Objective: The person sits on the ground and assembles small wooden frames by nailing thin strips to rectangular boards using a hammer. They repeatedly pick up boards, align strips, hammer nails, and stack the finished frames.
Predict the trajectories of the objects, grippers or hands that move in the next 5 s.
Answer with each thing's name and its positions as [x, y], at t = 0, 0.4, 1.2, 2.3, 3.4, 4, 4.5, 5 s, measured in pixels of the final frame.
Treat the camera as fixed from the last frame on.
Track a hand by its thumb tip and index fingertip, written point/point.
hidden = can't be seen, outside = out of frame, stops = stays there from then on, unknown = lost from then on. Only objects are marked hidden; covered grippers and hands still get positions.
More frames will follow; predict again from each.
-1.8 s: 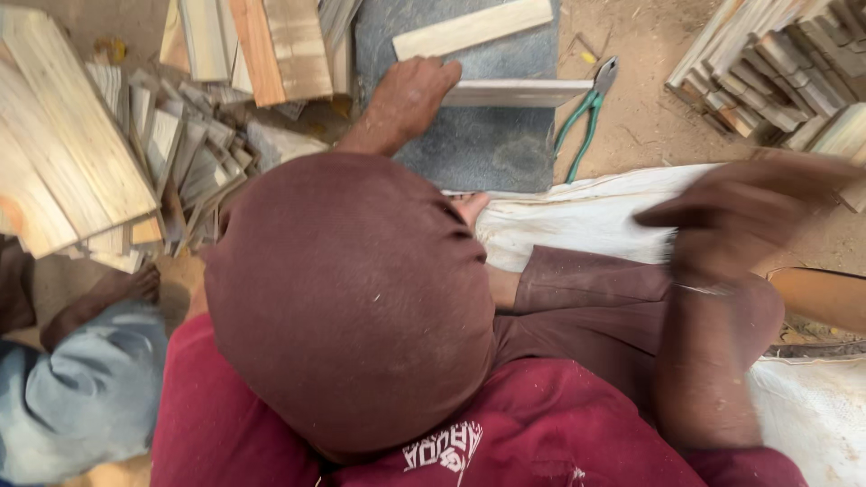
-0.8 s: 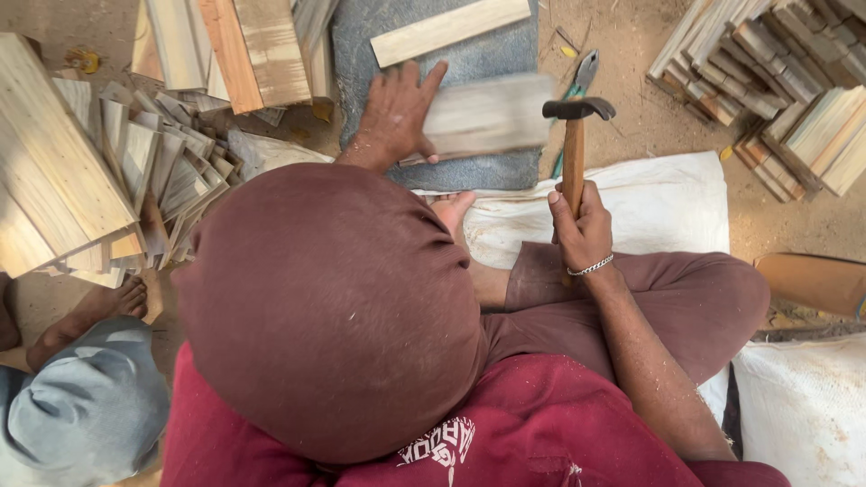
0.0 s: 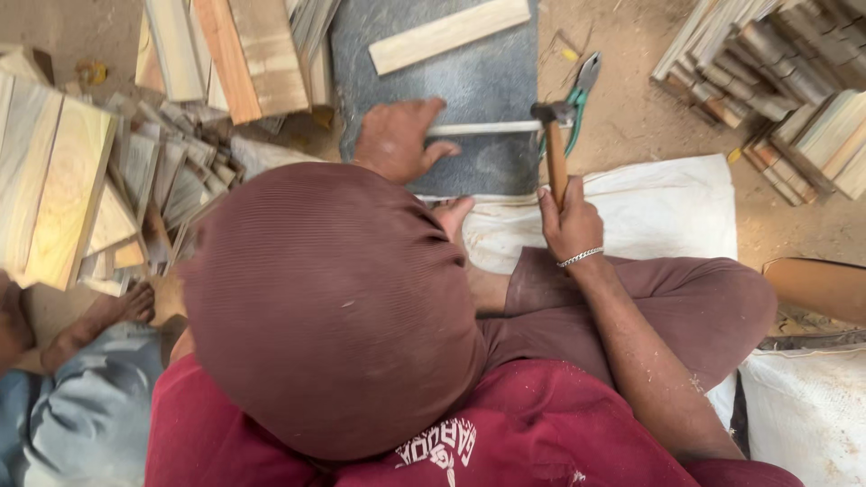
claw hammer with wooden handle: [555, 156] [549, 162] [549, 148] [552, 153] [533, 156] [721, 280] [529, 153] [491, 129]
wide grey-grained wooden board: [476, 129] [466, 128] [466, 128] [479, 127] [477, 128] [480, 117] [474, 125] [460, 145]
left hand: [439, 129]/[438, 102] outside [439, 69]/[452, 62] [480, 116]/[480, 121] [482, 119]/[481, 119] [480, 124]/[483, 87] [468, 129]/[474, 91] [454, 152]/[449, 139]
right hand: [544, 190]/[565, 193] [537, 196]/[557, 196] [535, 182]/[556, 183] [537, 183]/[557, 186] [536, 194]/[557, 195] [599, 214]/[596, 218] [530, 191]/[550, 190] [496, 160]/[510, 160]

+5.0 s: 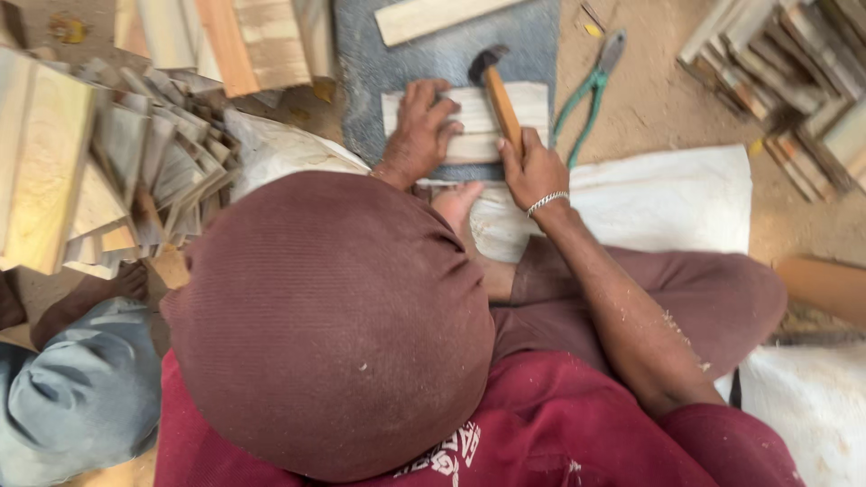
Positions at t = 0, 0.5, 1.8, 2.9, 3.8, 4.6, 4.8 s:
claw hammer with wooden handle: [503, 108] [541, 117] [565, 89] [565, 37] [778, 179] [629, 163] [677, 149]
wide grey-grained wooden board: [470, 124] [458, 122] [475, 137] [473, 135] [506, 117] [514, 92] [549, 89]
pale cream wooden strip: [447, 9] outside [479, 79] [467, 80] [514, 104] [532, 68] [582, 46]
left hand: [463, 132]/[458, 118] [450, 70]/[436, 16] [418, 114]/[396, 70] [454, 156]/[445, 90] [422, 104]/[438, 94] [480, 70]/[478, 49] [556, 56]/[561, 32]
right hand: [508, 142]/[523, 141] [522, 145]/[535, 147] [538, 119]/[558, 109] [551, 74]/[553, 54] [705, 158]/[718, 137] [596, 189]/[596, 187] [642, 182]/[636, 171]

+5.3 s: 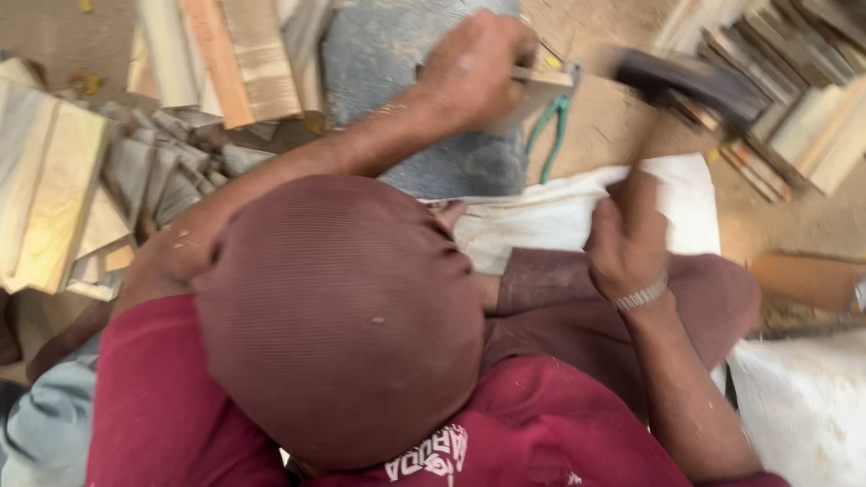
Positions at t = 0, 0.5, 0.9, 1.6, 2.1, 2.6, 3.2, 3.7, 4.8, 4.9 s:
claw hammer with wooden handle: [652, 152] [577, 226] [810, 177] [661, 168] [524, 278] stops
wide grey-grained wooden board: [521, 108] [522, 85] [540, 116] [545, 118] [493, 132] [859, 242] [849, 138] hidden hidden hidden
pale cream wooden strip: [544, 81] [553, 80] [579, 115] [579, 109] [549, 90] outside outside hidden hidden hidden
pale grey-green wooden strip: [168, 51] [168, 51] [168, 51] [168, 51] [168, 51] [168, 51] [168, 51] [168, 51] [435, 81] [462, 91]
orange wooden strip: [219, 61] [219, 61] [219, 61] [219, 61] [219, 61] [219, 61] [219, 61] [219, 61] [459, 112] [479, 122]
brown saw-marked wooden strip: [264, 57] [264, 57] [264, 57] [264, 57] [264, 57] [264, 57] [264, 57] [264, 57] [487, 120] [509, 133]
left hand: [514, 92]/[514, 72] [515, 75]/[513, 46] [537, 112]/[547, 73] [536, 122]/[542, 80] [480, 74]/[479, 53] [472, 50]/[478, 41] [364, 78]/[359, 57] [242, 61]/[149, 49] [441, 165]/[421, 120] [454, 164]/[440, 118]
right hand: [588, 201]/[596, 190] [563, 245]/[560, 246] [728, 216]/[723, 194] [637, 215]/[636, 208] [560, 246]/[590, 216] [835, 292]/outside [729, 193]/[740, 184] [315, 110]/[328, 67] [460, 191]/[511, 158] [467, 197]/[517, 169]

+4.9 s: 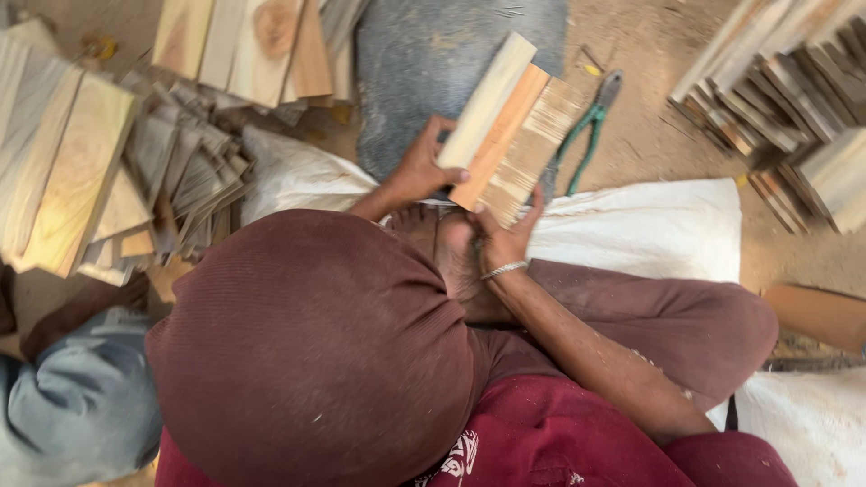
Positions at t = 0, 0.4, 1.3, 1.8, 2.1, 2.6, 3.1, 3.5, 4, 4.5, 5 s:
claw hammer with wooden handle: [527, 295] [527, 295] [527, 295] [527, 295] [527, 295] [527, 295] [527, 295] [527, 295] [527, 295] [527, 295] [567, 275]
pale grey-green wooden strip: [486, 103] [501, 82] [499, 106] [489, 85] stops
orange wooden strip: [499, 137] [496, 126] [485, 134] [491, 115] [482, 112] stops
brown saw-marked wooden strip: [532, 153] [514, 154] [482, 169] [490, 150] [484, 164] [489, 148] [483, 151] [486, 159] [488, 152] [487, 145] [492, 150]
left hand: [466, 173]/[457, 124] [468, 130]/[470, 82] [446, 196]/[434, 99] [466, 182]/[429, 94] [436, 177]/[400, 122] [432, 163]/[410, 131] [430, 167]/[408, 113] [433, 167]/[418, 150] [483, 41]/[476, 40] [475, 29]/[485, 16] [493, 137]/[495, 138]
right hand: [476, 207]/[529, 183] [504, 190]/[521, 181] [553, 155]/[582, 122] [563, 124]/[575, 97] [540, 167]/[572, 139] [546, 159]/[574, 130] [538, 160]/[565, 125] [543, 167]/[563, 138] [541, 161]/[565, 131] [546, 206]/[568, 175] [543, 276]/[550, 231]

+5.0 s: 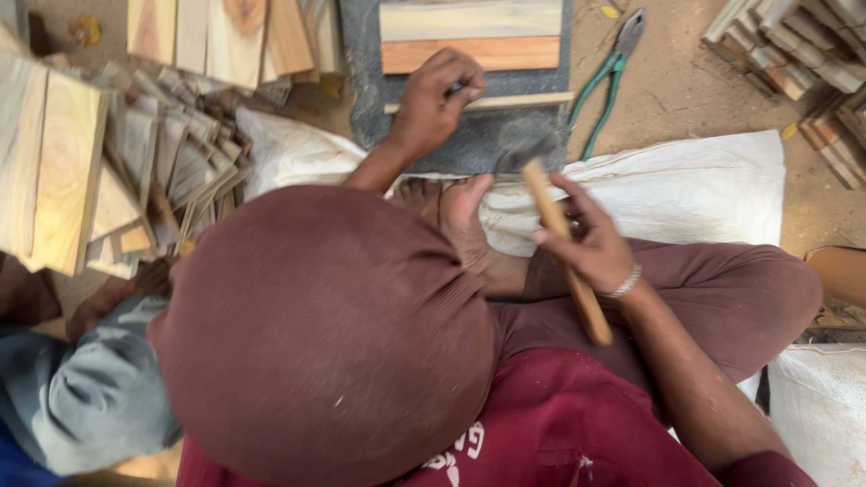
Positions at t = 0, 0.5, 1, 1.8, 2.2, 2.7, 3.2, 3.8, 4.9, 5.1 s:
claw hammer with wooden handle: [560, 237] [599, 187] [583, 184] [550, 163] [585, 163] [528, 155] [641, 143] [526, 145] [561, 114] [571, 90]
left hand: [479, 86]/[482, 87] [480, 100]/[479, 105] [479, 104]/[479, 107] [482, 105]/[481, 104] [481, 104]/[480, 106] [480, 100]/[476, 105] [484, 112]/[481, 90] [471, 107]/[468, 83] [464, 115]/[452, 88] [420, 91]/[402, 58]
right hand: [535, 239]/[544, 190] [580, 206]/[581, 184] [568, 205]/[577, 173] [537, 189]/[549, 172] [546, 183]/[558, 166] [537, 183]/[556, 176] [589, 183]/[586, 186] [531, 178]/[549, 172] [536, 132]/[555, 128] [542, 108]/[565, 85]

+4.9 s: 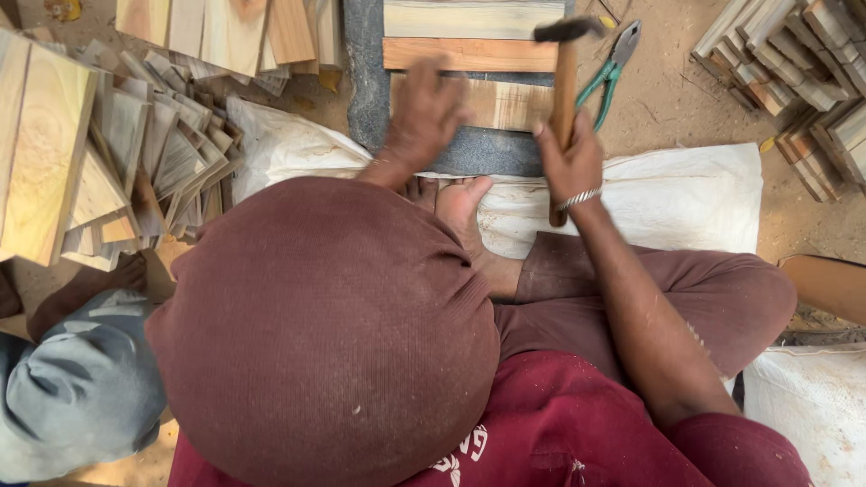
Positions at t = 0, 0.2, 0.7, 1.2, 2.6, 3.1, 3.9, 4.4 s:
claw hammer with wooden handle: [563, 108] [573, 85] [562, 111] [572, 103] [605, 137] [605, 101] [728, 149] [709, 175]
orange wooden strip: [471, 55] [471, 55] [484, 78] [484, 80] [476, 85] [497, 80] [497, 76] [496, 84]
brown saw-marked wooden strip: [476, 103] [481, 98] [478, 126] [485, 127] [483, 118] [500, 66] stops
left hand: [465, 107]/[454, 79] [421, 81]/[405, 46] [422, 102]/[408, 65] [430, 100]/[417, 65] [421, 133]/[423, 74] [403, 75]/[415, 60] [400, 71]/[414, 51] [404, 77]/[420, 51]
right hand: [536, 126]/[556, 124] [543, 102]/[566, 81] [535, 128]/[559, 108] [554, 124]/[573, 102] [572, 148]/[582, 137] [572, 134]/[612, 79] [606, 155]/[596, 165] [597, 155]/[587, 158]

